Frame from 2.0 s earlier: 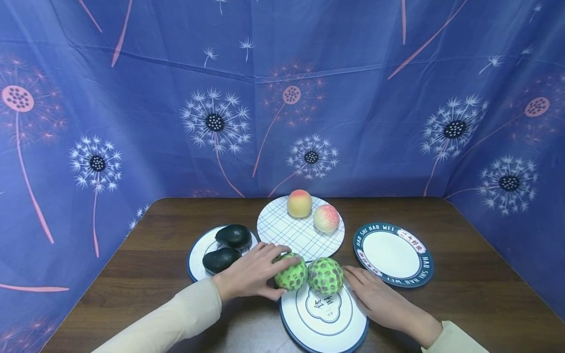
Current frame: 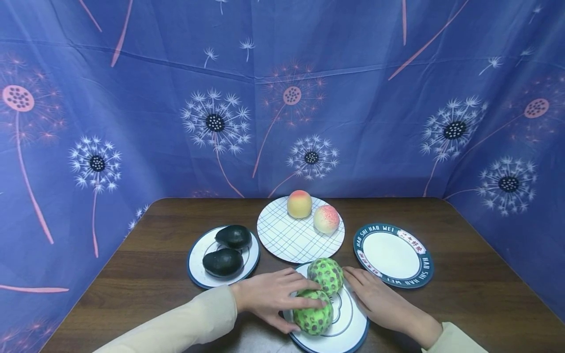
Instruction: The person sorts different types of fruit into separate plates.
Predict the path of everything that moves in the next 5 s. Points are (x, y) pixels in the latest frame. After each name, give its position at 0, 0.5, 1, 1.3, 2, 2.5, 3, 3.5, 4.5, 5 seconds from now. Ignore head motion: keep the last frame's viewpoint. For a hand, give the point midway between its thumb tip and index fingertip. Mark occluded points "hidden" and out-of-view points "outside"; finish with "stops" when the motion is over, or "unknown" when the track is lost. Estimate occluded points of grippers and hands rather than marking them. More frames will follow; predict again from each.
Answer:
left hand: (318, 322) (318, 319) (320, 302) (322, 278) (322, 233) (324, 222) (328, 221) (331, 220) (335, 222) (337, 222)

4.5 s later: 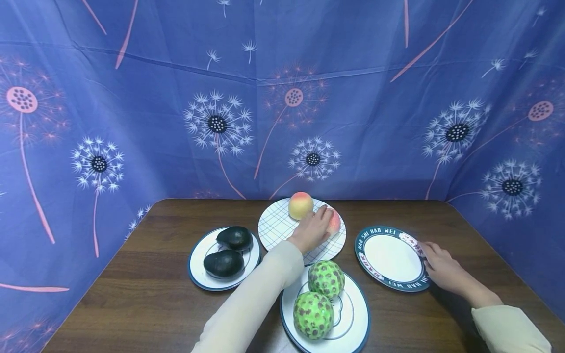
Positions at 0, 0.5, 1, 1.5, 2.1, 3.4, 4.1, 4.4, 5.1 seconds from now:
pale pink speckled peach: (328, 223) (327, 223) (327, 223) (326, 224) (339, 223) (376, 241) stops
left hand: (337, 224) (338, 224) (338, 226) (336, 227) (350, 228) (389, 249) (388, 256) stops

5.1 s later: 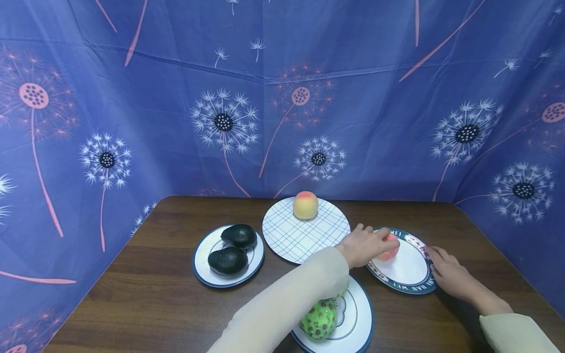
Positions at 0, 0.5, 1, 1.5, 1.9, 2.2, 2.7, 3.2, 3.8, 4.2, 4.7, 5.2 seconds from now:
left hand: (393, 257) (393, 257) (386, 258) (385, 258) (383, 248) (369, 236) (337, 218) (323, 211) (319, 209) stops

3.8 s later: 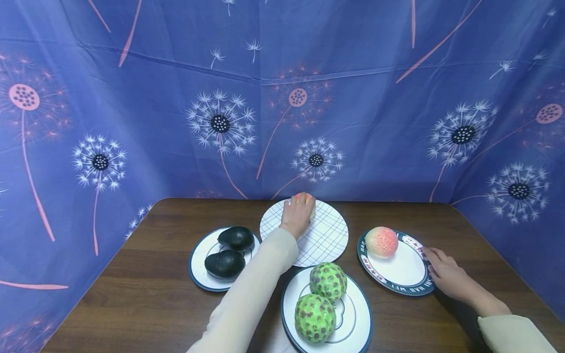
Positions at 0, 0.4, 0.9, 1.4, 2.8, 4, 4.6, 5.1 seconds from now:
yellow peach with red top: (304, 206) (304, 206) (306, 208) (307, 210) (313, 208) (357, 214) (390, 223) (412, 242)
left hand: (317, 210) (314, 209) (315, 205) (314, 207) (323, 211) (369, 220) (399, 233) (422, 253)

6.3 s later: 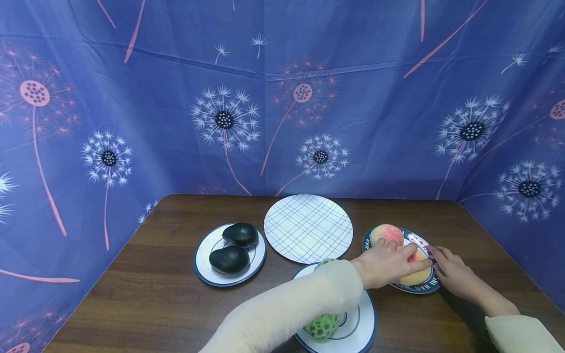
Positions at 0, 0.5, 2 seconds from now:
left hand: (424, 278) (423, 277) (402, 262)

